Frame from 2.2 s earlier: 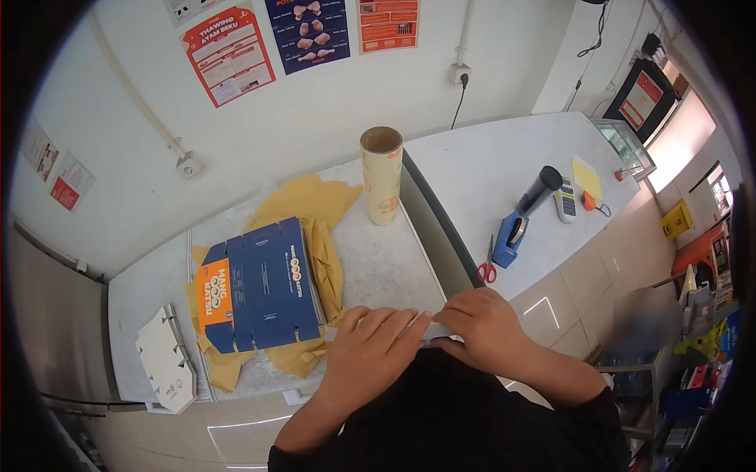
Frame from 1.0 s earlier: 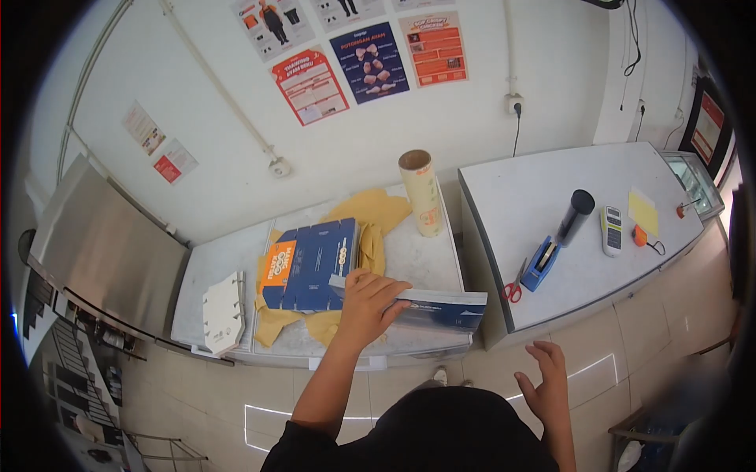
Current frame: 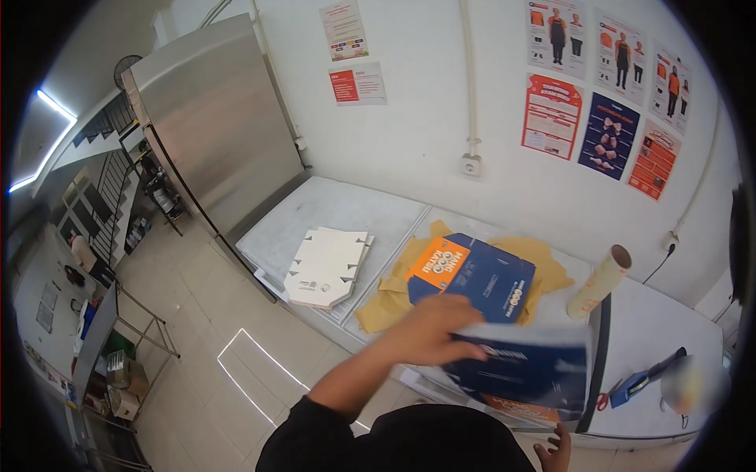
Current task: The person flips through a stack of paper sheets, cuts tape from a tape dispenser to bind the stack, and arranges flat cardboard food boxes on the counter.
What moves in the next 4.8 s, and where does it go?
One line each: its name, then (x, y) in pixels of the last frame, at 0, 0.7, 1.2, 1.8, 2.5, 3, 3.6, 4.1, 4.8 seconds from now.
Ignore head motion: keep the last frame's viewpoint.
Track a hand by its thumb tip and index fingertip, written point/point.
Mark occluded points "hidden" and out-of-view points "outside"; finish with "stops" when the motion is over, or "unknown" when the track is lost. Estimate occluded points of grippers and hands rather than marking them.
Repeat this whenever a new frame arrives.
bundle of flat blue, orange and white cardboard food boxes: (517, 368) (276, 225) (302, 222) (331, 259) stops
left hand: (479, 358)/(479, 332) (251, 232)/(238, 232) (281, 240)/(279, 231) (329, 309)/(328, 285) (426, 269)/(423, 259) (417, 276)/(419, 266) (424, 311)/(446, 289) (428, 309)/(447, 291) (435, 308)/(448, 290)
right hand: (537, 444)/(557, 425) (485, 392)/(496, 372) (480, 386)/(492, 368) (474, 379)/(484, 364) (477, 334)/(502, 305) (477, 335)/(495, 313) (485, 340)/(494, 318) stops

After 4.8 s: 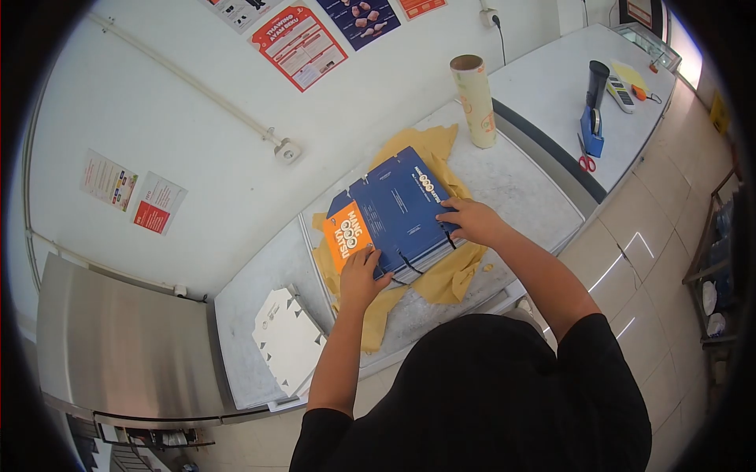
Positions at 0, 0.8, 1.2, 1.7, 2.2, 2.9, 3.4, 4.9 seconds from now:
bundle of flat blue, orange and white cardboard food boxes: (389, 215) (388, 216) (388, 219) (392, 237) (407, 249) (541, 203) (542, 212) (533, 176)
left hand: (389, 275)/(378, 252) (341, 260)/(338, 259) (339, 268)/(339, 268) (337, 280)/(346, 280) (348, 291)/(344, 297) (449, 189)/(438, 196) (465, 174)/(457, 176) (584, 162)/(558, 130)
right hand: (454, 238)/(439, 219) (439, 213)/(448, 190) (433, 192)/(442, 198) (430, 245)/(431, 239) (462, 256)/(459, 255) (595, 178)/(587, 159) (592, 196)/(579, 183) (565, 200)/(557, 187)

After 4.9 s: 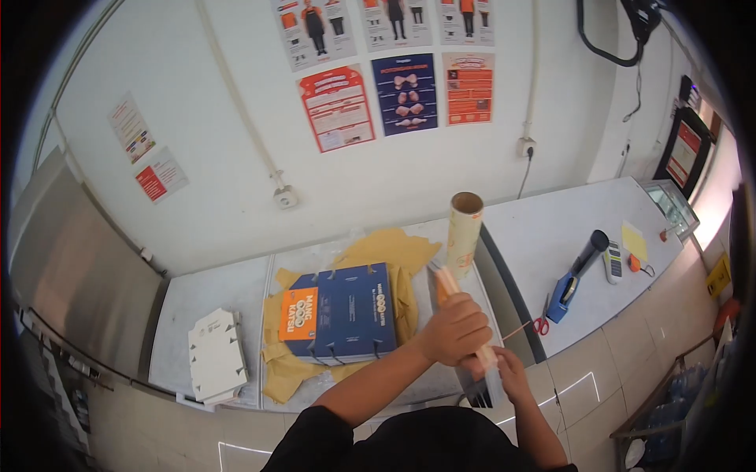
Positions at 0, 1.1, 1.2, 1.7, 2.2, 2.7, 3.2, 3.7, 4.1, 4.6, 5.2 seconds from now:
bundle of flat blue, orange and white cardboard food boxes: (468, 336) (458, 348) (459, 350) (467, 357) (474, 348) (477, 357) (486, 354) (487, 351) (485, 352) (490, 350) (493, 348)
left hand: (485, 375)/(486, 334) (412, 299)/(431, 300) (412, 300)/(429, 301) (438, 310)/(439, 317) (456, 302)/(454, 312) (444, 312)/(442, 321) (449, 306)/(450, 321) stops
right hand: (492, 362)/(493, 346) (472, 391)/(476, 371) (472, 390)/(476, 369) (480, 389)/(482, 370) (512, 366)/(506, 339) (512, 340)/(510, 351) (520, 343)/(508, 330) (514, 368)/(504, 356) (513, 368)/(502, 357) (521, 356)/(508, 346) (519, 359)/(508, 348)

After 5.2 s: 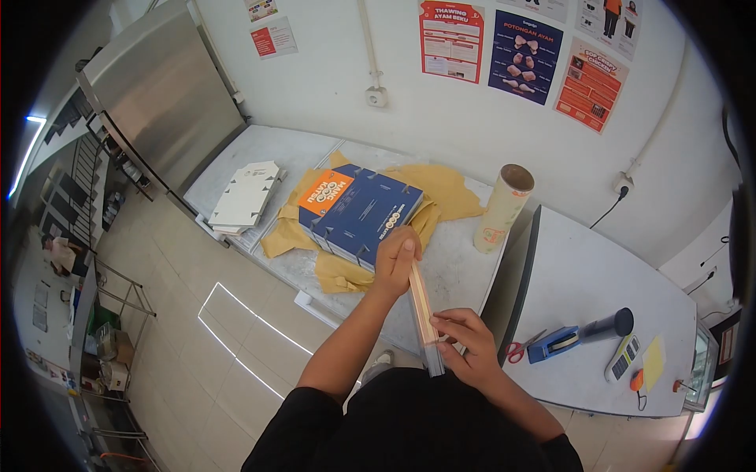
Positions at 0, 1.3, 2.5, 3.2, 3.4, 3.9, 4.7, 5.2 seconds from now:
right hand: (439, 343)/(433, 320) (447, 337)/(440, 315) (449, 340)/(445, 326) (447, 338)/(445, 327) (450, 337)/(446, 325) (459, 334)/(454, 321) (439, 343)/(449, 327) (437, 346)/(444, 333)

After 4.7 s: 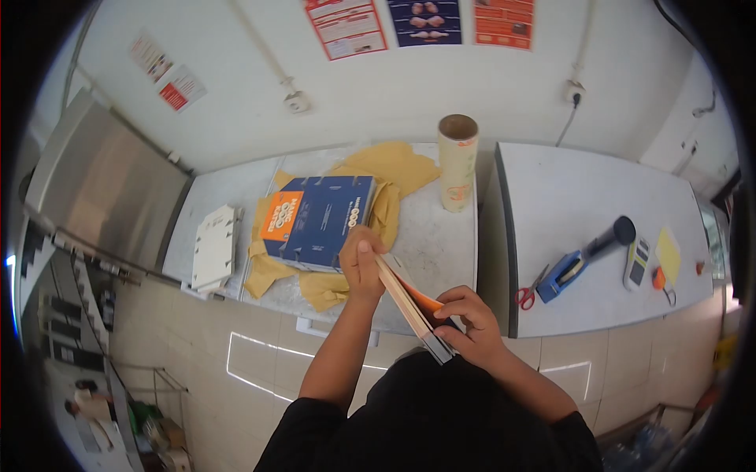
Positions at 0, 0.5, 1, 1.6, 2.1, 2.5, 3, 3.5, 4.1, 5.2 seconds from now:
left hand: (363, 241)/(379, 251) (367, 240)/(383, 250) (364, 244)/(378, 256) (363, 247)/(377, 256) (361, 247)/(375, 257) (387, 262)/(381, 255) (389, 267)/(382, 254) (386, 267)/(380, 256) (386, 268)/(380, 255) (384, 273)/(378, 257)
right hand: (433, 333)/(436, 313) (432, 336)/(434, 321) (425, 340)/(426, 326) (438, 323)/(442, 319) (431, 325)/(444, 324) (435, 323)/(448, 324) (438, 322)/(450, 324) (430, 338)/(427, 323) stops

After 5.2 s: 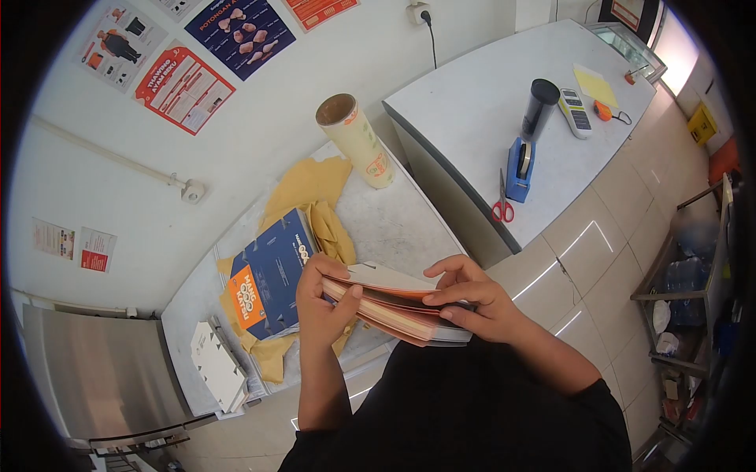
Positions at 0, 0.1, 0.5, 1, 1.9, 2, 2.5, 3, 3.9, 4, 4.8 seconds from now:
right hand: (443, 314)/(425, 304) (445, 310)/(426, 305) (447, 308)/(430, 313) (443, 324)/(431, 313) (444, 318)/(430, 314) (444, 320)/(430, 314) (445, 315)/(431, 311) (449, 307)/(430, 305) (442, 329)/(432, 320) (442, 328)/(432, 319) (441, 329)/(432, 327)

